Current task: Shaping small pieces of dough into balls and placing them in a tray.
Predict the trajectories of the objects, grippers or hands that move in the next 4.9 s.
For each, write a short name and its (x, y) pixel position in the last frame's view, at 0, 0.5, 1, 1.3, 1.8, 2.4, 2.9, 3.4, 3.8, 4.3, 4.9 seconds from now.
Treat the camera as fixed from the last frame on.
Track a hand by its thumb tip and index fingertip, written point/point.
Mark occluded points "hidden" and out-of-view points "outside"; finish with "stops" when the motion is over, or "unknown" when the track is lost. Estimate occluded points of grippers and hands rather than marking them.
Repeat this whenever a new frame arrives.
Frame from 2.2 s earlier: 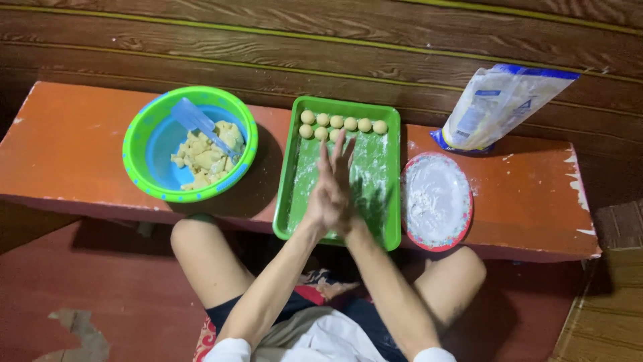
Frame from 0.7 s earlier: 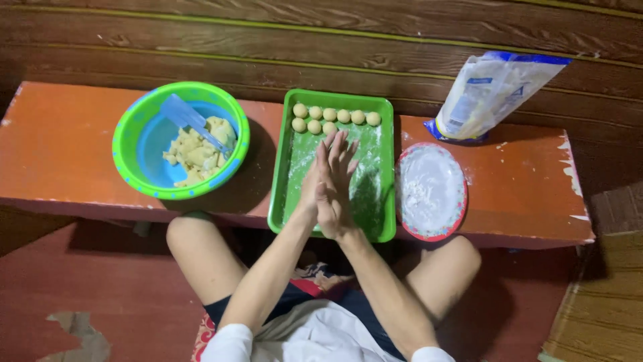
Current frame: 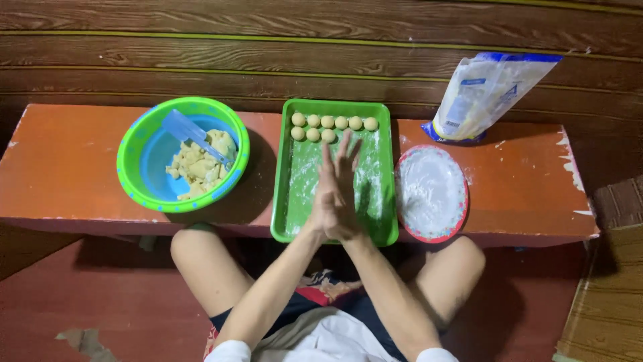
small pale dough piece: hidden hidden hidden hidden hidden hidden (344, 191) (317, 192) (306, 188) (341, 184) (330, 169)
left hand: (321, 191)/(326, 135) (272, 173)/(330, 160) (283, 173)/(323, 173) (262, 162)/(308, 133) (327, 168)/(342, 152) (311, 173)/(324, 153) (331, 187)/(343, 152) (298, 160)/(322, 136) (292, 149)/(300, 129) (334, 178)/(346, 154) (307, 158)/(330, 147)
right hand: (314, 176)/(311, 135) (304, 178)/(304, 136) (276, 232)/(276, 173) (309, 176)/(313, 133) (342, 142)/(345, 111) (334, 171)/(337, 139) (358, 155)/(362, 121) (343, 176)/(352, 129) (305, 189)/(302, 147) (350, 148)/(357, 119) (347, 142)/(360, 124)

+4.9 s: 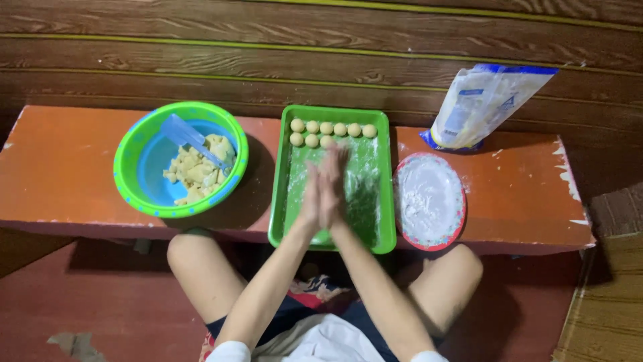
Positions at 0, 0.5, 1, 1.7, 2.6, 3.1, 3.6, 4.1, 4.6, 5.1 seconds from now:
small pale dough piece: (331, 175) (322, 163) (328, 169) (330, 170) (319, 165) (322, 165) (315, 164) (313, 165) (315, 181) (314, 179)
left hand: (309, 165)/(331, 153) (333, 170)/(325, 160) (335, 172)/(336, 165) (333, 171)/(336, 170) (326, 167)/(318, 155) (334, 173)/(319, 150) (325, 167)/(309, 147) (325, 172)/(314, 154) (315, 165)/(313, 162) (314, 159)/(318, 164)
right hand: (348, 148)/(361, 130) (330, 175)/(325, 160) (322, 184)/(316, 186) (332, 174)/(323, 184) (323, 179)/(318, 188) (326, 179)/(321, 192) (321, 187)/(318, 184) (319, 192)/(316, 191) (321, 192)/(320, 197) (320, 188)/(320, 188)

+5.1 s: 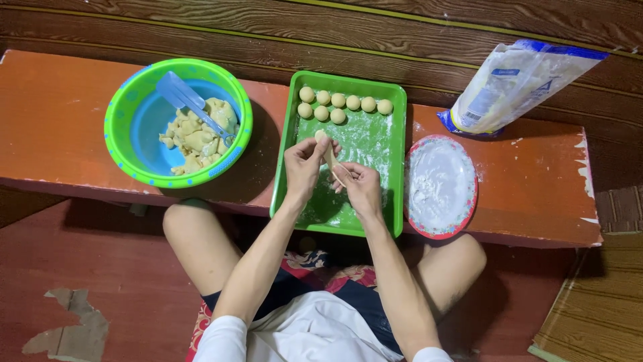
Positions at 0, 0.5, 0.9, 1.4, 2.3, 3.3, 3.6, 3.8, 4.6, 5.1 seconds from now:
small pale dough piece: (330, 157) (311, 154) (339, 164) (334, 162) (331, 152) (334, 161) (328, 159) (333, 157) (327, 175) (331, 171)
left hand: (333, 135)/(337, 141) (289, 127)/(298, 121) (334, 145)/(342, 146) (339, 156)/(337, 145) (341, 155)/(340, 147) (341, 167)/(338, 155) (330, 154)/(333, 150) (329, 153)/(338, 150) (328, 151)/(332, 150) (341, 170)/(344, 147)
right hand: (335, 167)/(335, 165) (324, 185)/(321, 166) (340, 163)/(344, 157) (341, 163)/(352, 158) (334, 168)/(333, 183) (334, 163)/(347, 146) (325, 170)/(338, 149) (338, 162)/(334, 167) (323, 180)/(325, 168) (330, 172)/(351, 155)

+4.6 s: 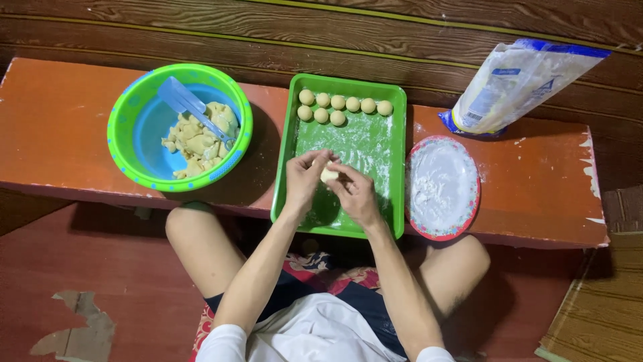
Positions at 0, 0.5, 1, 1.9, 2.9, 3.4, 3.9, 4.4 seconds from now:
small pale dough piece: (330, 175) (333, 171) (347, 165) (330, 167) hidden hidden hidden hidden
left hand: (330, 151)/(334, 150) (343, 169)/(346, 147) (331, 159)/(346, 179) (335, 167)/(330, 156) (314, 210)/(320, 149) (319, 172)/(354, 158) (305, 218)/(316, 153) (285, 161)/(338, 140)
right hand: (325, 180)/(327, 168) (332, 172)/(353, 155) (357, 156)/(357, 150) (345, 176)/(336, 158) (350, 177)/(352, 132) (341, 188)/(345, 136) (325, 209)/(329, 148) (315, 196)/(324, 139)

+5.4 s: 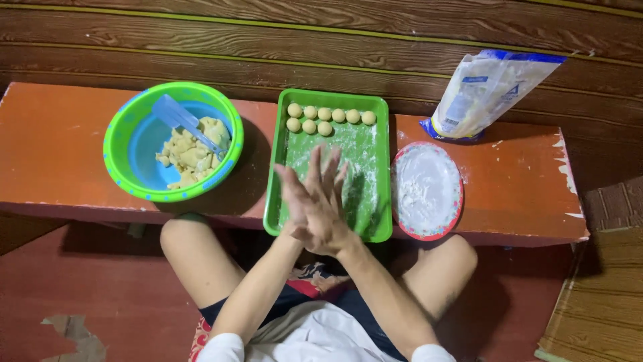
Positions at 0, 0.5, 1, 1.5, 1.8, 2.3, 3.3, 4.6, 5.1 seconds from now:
left hand: (271, 175)/(313, 150) (265, 168)/(330, 158) (274, 169)/(329, 145) (267, 166)/(314, 144) (278, 174)/(336, 161) (278, 181)/(304, 149) (286, 177)/(327, 155) (277, 174)/(328, 159) (258, 226)/(270, 170)
right hand: (301, 216)/(310, 158) (297, 194)/(307, 142) (272, 235)/(269, 175) (289, 210)/(301, 150) (294, 195)/(299, 148) (272, 236)/(266, 177) (294, 217)/(303, 154) (291, 195)/(299, 140) (287, 200)/(296, 145)

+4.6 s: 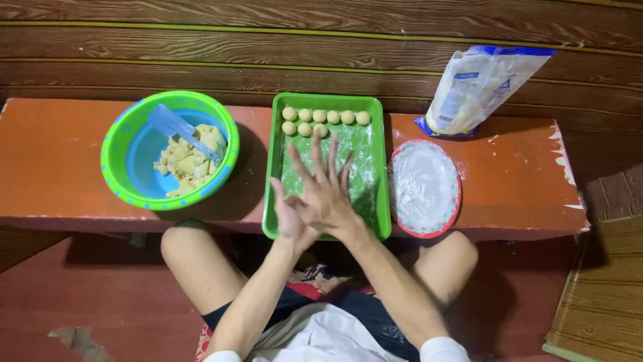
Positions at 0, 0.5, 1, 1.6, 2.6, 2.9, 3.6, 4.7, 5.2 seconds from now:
left hand: (267, 180)/(318, 163) (249, 232)/(257, 177) (255, 166)/(308, 148) (269, 178)/(284, 146) (323, 189)/(310, 163) (297, 189)/(289, 173) (299, 191)/(294, 174) (304, 197)/(298, 179) (305, 195)/(300, 177)
right hand: (281, 200)/(287, 145) (278, 206)/(284, 151) (271, 218)/(279, 159) (282, 192)/(286, 145) (323, 186)/(323, 165) (325, 183)/(319, 171) (325, 175)/(332, 142) (319, 183)/(324, 173) (317, 178)/(328, 162)

